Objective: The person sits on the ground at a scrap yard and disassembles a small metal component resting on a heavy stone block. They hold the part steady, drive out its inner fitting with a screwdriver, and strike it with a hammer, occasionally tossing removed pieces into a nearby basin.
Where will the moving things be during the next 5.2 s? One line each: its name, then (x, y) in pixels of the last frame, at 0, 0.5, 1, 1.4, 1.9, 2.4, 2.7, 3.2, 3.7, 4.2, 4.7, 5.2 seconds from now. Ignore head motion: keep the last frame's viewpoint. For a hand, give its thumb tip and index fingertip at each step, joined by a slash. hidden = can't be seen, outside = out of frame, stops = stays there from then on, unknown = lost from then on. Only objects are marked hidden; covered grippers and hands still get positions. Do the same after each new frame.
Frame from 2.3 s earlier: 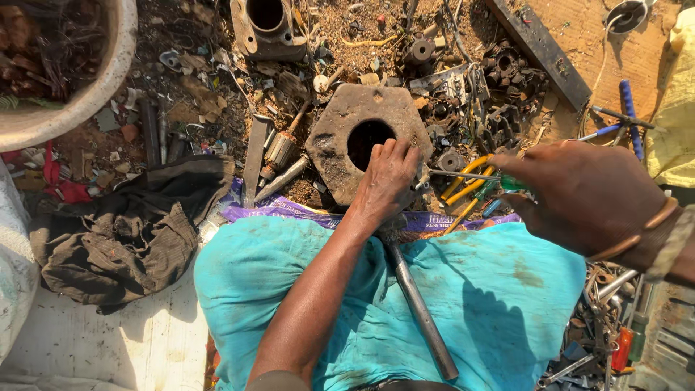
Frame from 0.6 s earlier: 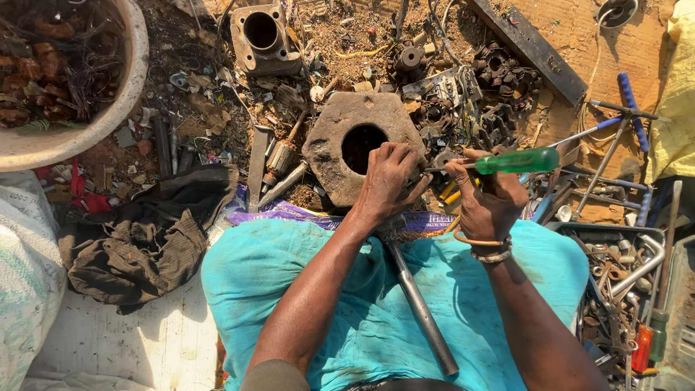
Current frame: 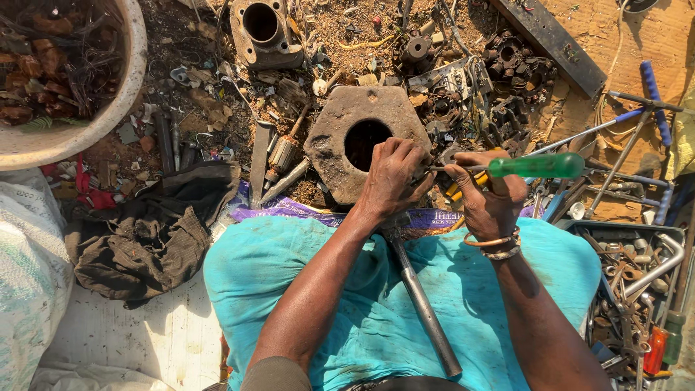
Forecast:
green-handled screwdriver: (500, 167) (498, 160) (503, 165) (436, 161) (440, 150) (453, 160) (453, 159) (439, 157) (438, 156) (438, 155) (444, 171) (437, 170)
small square metal component: (421, 171) (421, 170) (418, 183) (419, 192) (419, 182) (425, 197) (423, 197) (407, 196) (407, 190) (411, 190) (425, 217) (414, 212)
left hand: (431, 178)/(425, 156) (429, 181)/(426, 161) (427, 177)/(422, 167) (425, 182)/(419, 177) (425, 193)/(422, 183) (427, 212)/(419, 202) (431, 205)/(420, 197) (404, 187)/(388, 201) (350, 217)/(340, 211) outside (429, 246)/(427, 208) (366, 214)/(388, 197)
right hand: (452, 168)/(463, 151) (449, 173)/(456, 152) (483, 184)/(474, 178) (445, 185)/(423, 176) (422, 187)/(418, 165) (432, 199)/(429, 176) (428, 197)/(428, 173) (414, 194)/(414, 169) (431, 192)/(419, 173) (432, 189)/(422, 169) (433, 210)/(424, 189) (437, 208)/(420, 188)

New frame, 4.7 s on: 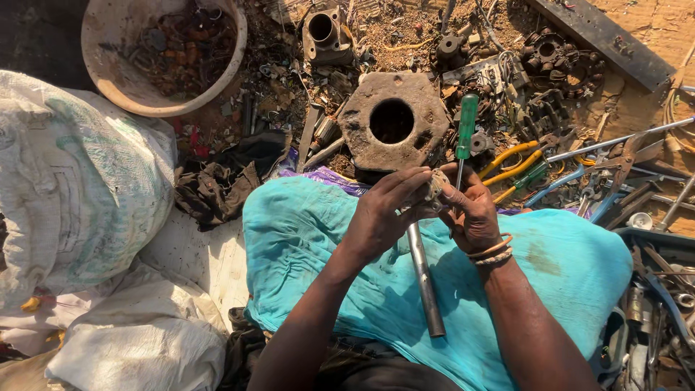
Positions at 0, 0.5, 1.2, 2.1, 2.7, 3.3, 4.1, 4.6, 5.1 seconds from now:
green-handled screwdriver: (463, 152) (457, 152) (465, 142) (463, 146) (445, 159) (435, 169) (434, 165) (427, 173) (456, 204)
small square metal component: (434, 189) (432, 190) (443, 176) (436, 181) (436, 195) (428, 202) (423, 197) (413, 203) (387, 154)
left hand: (431, 211)/(428, 171) (375, 173)/(400, 164) outside (424, 201)/(425, 179) (418, 208)/(413, 189) (418, 206)/(415, 201) (410, 197)/(406, 186) (400, 197)/(410, 187) (363, 148)/(378, 144)
right hand: (447, 187)/(444, 170) (452, 186)/(441, 170) (460, 171)/(453, 159) (454, 182)/(447, 164) (446, 191)/(432, 180) (437, 201)/(425, 189) (428, 202)/(422, 181) (418, 205)/(418, 184) (451, 206)/(443, 211)

